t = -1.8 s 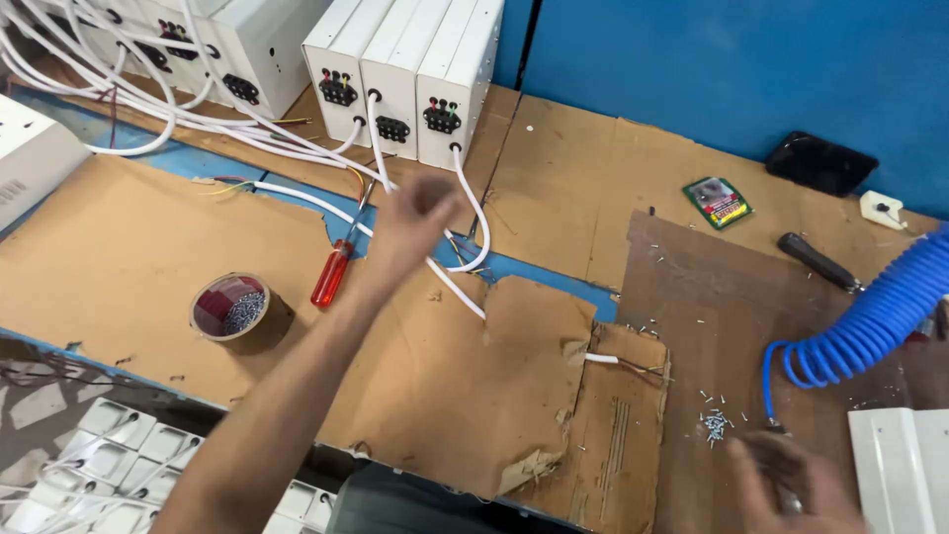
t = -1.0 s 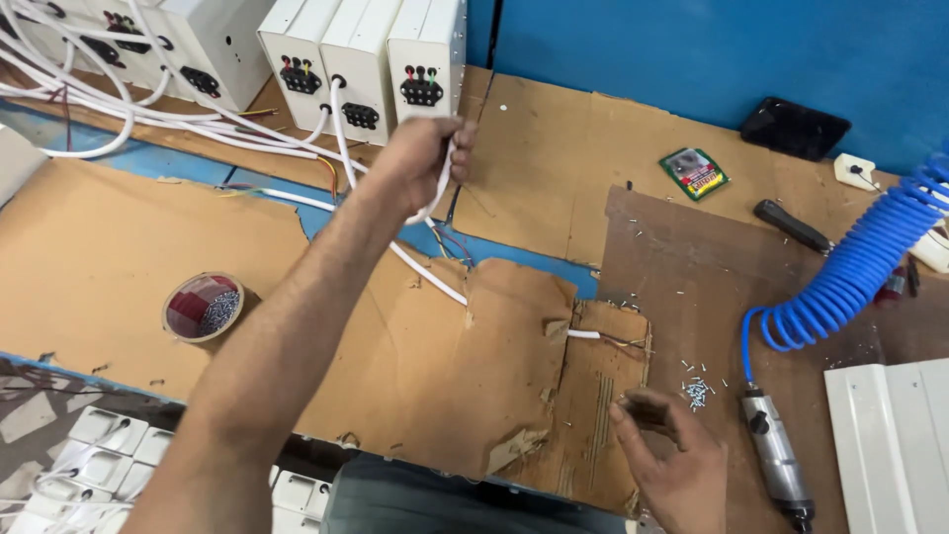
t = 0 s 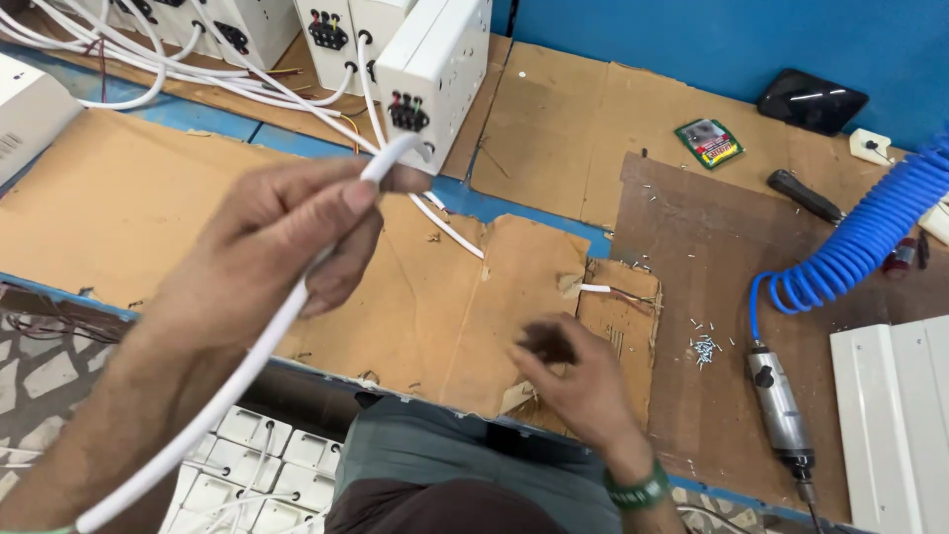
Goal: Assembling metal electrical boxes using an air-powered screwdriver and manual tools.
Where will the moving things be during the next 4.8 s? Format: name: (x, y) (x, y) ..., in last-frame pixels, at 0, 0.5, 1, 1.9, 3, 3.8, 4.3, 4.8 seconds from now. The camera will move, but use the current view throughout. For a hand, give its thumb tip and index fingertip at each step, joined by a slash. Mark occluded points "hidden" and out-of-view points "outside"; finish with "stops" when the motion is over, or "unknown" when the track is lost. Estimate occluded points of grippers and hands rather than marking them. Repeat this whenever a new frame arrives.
white metal electrical box with cable: (434, 82) (436, 125) (434, 125) (434, 136) (526, 287) (530, 292) (533, 292) (513, 281)
silver pneumatic screwdriver with blue coiled hose: (780, 408) (780, 408) (780, 408) (780, 408) (780, 408) (780, 408) (777, 398) (805, 432)
left hand: (359, 189)/(418, 195) (297, 404)/(360, 376) (275, 496)/(295, 495) (477, 97)/(441, 79) (563, 333)/(543, 238) (557, 325)/(548, 239) (574, 324)/(570, 248) (697, 436)/(705, 421)
right hand: (516, 351)/(529, 330) (465, 347)/(475, 323) (465, 372)/(472, 351) (536, 417)/(539, 403) (731, 313)/(728, 277) (719, 286)/(648, 269) (746, 371)/(795, 376) (812, 399)/(785, 399)

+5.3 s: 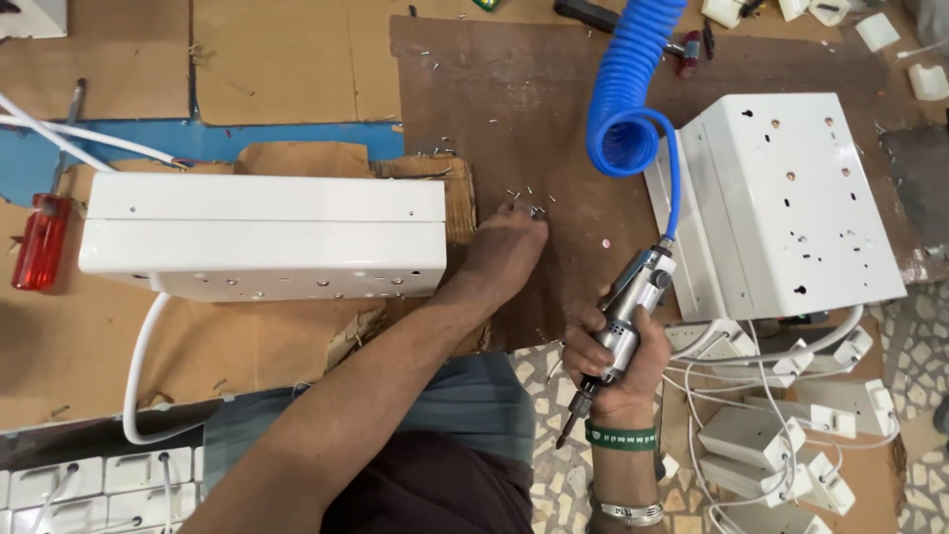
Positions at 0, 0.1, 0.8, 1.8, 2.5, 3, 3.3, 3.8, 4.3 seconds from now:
silver pneumatic screwdriver with blue coiled hose: (629, 317) (632, 314) (654, 305) (711, 290) (691, 294) (603, 149) (527, 69) (448, 62) (453, 86)
small silver screw: hidden hidden hidden (517, 330) (506, 327) (443, 243) (422, 227) hidden hidden
left hand: (529, 241)/(529, 239) (526, 242)/(522, 243) (525, 238)/(532, 226) (492, 345)/(500, 326) (471, 344)/(473, 304) (413, 276)/(360, 171) (394, 256)/(333, 148) (387, 240)/(342, 142) (395, 245)/(345, 146)
right hand: (650, 311)/(611, 295) (651, 308)/(612, 291) (650, 313)/(616, 279) (710, 268)/(715, 229) (690, 283)/(691, 236) (551, 121)/(562, 104) (451, 75)/(477, 28) (372, 91)/(397, 46) (355, 126)/(381, 100)

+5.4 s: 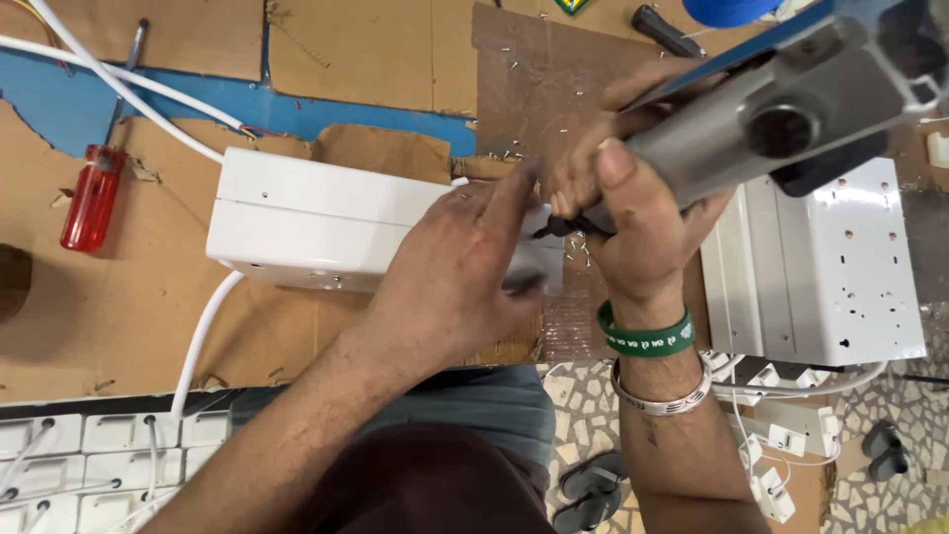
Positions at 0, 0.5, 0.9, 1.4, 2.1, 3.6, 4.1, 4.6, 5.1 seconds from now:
white metal electrical box with cable: (380, 223) (379, 225) (388, 232) (387, 244) (387, 244) (387, 244) (400, 230) (393, 219) (396, 221)
silver pneumatic screwdriver with blue coiled hose: (734, 133) (745, 137) (753, 122) (897, 376) (882, 393) (636, 320) (467, 3) outside outside
small silver screw: hidden hidden hidden hidden hidden (430, 340) (268, 213) (232, 190) (225, 194)
left hand: (544, 290)/(526, 164) (533, 303)/(524, 209) (547, 298)/(536, 202) (574, 299)/(580, 260) (588, 295)/(577, 294) (415, 361)/(417, 338) (309, 233)/(193, 131) (279, 205)/(183, 120) (279, 195)/(173, 120)
right hand: (604, 152)/(619, 103) (615, 158)/(627, 127) (650, 125)/(671, 99) (844, 341)/(849, 322) (825, 368)/(830, 339) (644, 312)/(638, 213) (360, 23)/outside outside (188, 10)/outside

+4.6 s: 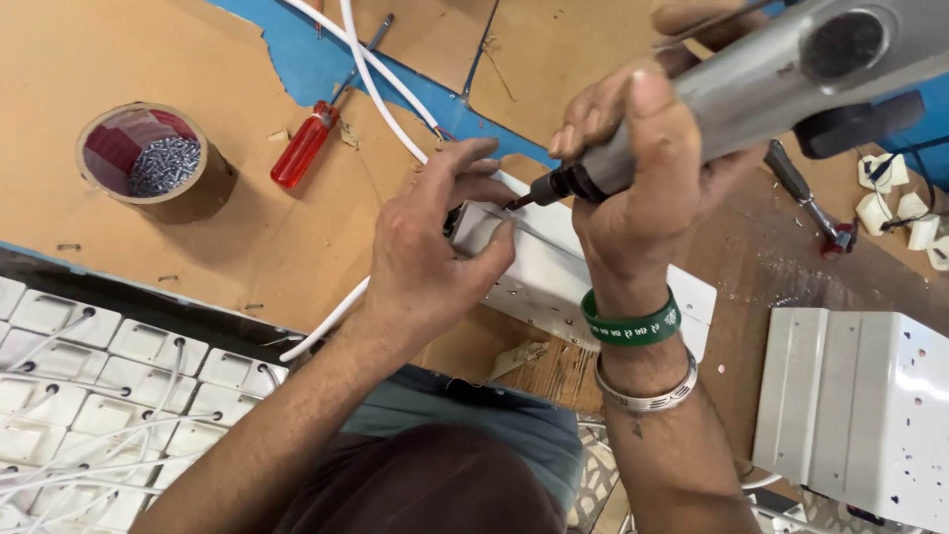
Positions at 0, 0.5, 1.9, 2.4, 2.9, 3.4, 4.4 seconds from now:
silver pneumatic screwdriver with blue coiled hose: (749, 96) (717, 88) (730, 85) (710, 78) (706, 76) (697, 72) (682, 77)
left hand: (504, 226)/(488, 141) (507, 218)/(475, 136) (506, 216)/(473, 132) (506, 213)/(472, 131) (507, 214)/(473, 133) (520, 228)/(476, 131) (509, 218)/(470, 120)
right hand: (650, 91)/(680, 41) (601, 91)/(645, 39) (621, 102)/(630, 65) (612, 97)/(619, 64) (613, 96)/(622, 65) (609, 96)/(621, 66) (601, 105)/(604, 68)

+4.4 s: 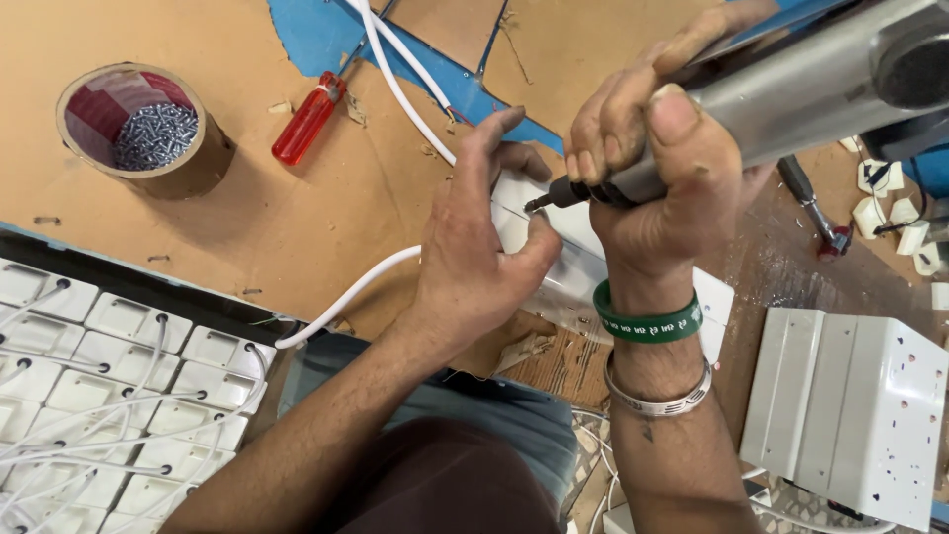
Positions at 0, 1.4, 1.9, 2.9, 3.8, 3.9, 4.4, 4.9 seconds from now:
white metal electrical box with cable: (586, 267) (593, 277) (597, 280) (596, 291) (516, 390) (511, 392) (574, 308) (601, 306)
silver pneumatic screwdriver with blue coiled hose: (793, 101) (794, 112) (806, 107) (758, 413) (723, 409) stops
small silver screw: (526, 209) (531, 213) (535, 209) (519, 230) hidden hidden hidden hidden
left hand: (541, 218)/(512, 111) (563, 221)/(524, 158) (562, 218)/(533, 163) (527, 260)/(503, 182) (376, 352)/(360, 332) (393, 368)/(376, 350) (461, 329)/(460, 241) (450, 324)/(392, 290)
right hand: (672, 113)/(676, 70) (680, 120)/(685, 86) (686, 109)/(688, 82) (732, 398)/(770, 405) (621, 396)/(592, 367) (608, 395)/(582, 374) (612, 382)/(687, 314) (766, 399)/(727, 313)

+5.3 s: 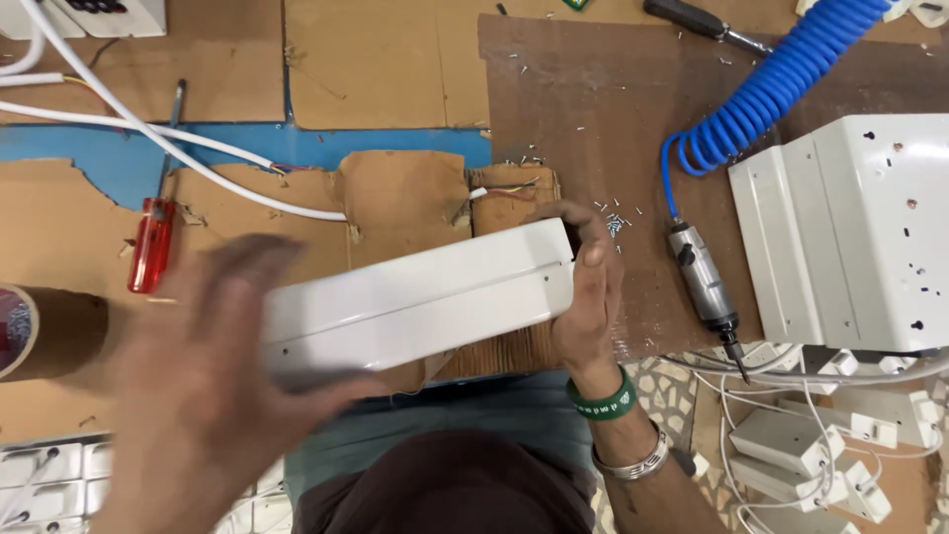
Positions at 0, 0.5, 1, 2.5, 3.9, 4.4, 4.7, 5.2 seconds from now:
white metal electrical box with cable: (415, 304) (417, 288) (416, 287) (384, 288) stops
silver pneumatic screwdriver with blue coiled hose: (703, 279) (703, 279) (703, 279) (703, 279) (762, 294) (780, 292) (778, 309) (787, 362)
small silver screw: hidden hidden hidden (580, 381) hidden (529, 352) (529, 342) (529, 358)
left hand: (374, 351)/(272, 254) (465, 342)/(390, 235) (457, 341)/(393, 238) (579, 394)/(584, 365) (532, 388)/(538, 377) (513, 364)/(528, 347) (508, 355)/(526, 345) (510, 350)/(530, 365)
right hand: (599, 246)/(545, 214) (616, 236)/(556, 221) (610, 242)/(558, 224) (587, 376)/(588, 369) (780, 275)/(740, 249) (793, 277)/(753, 261) (787, 298)/(753, 268) (769, 370)/(753, 323)

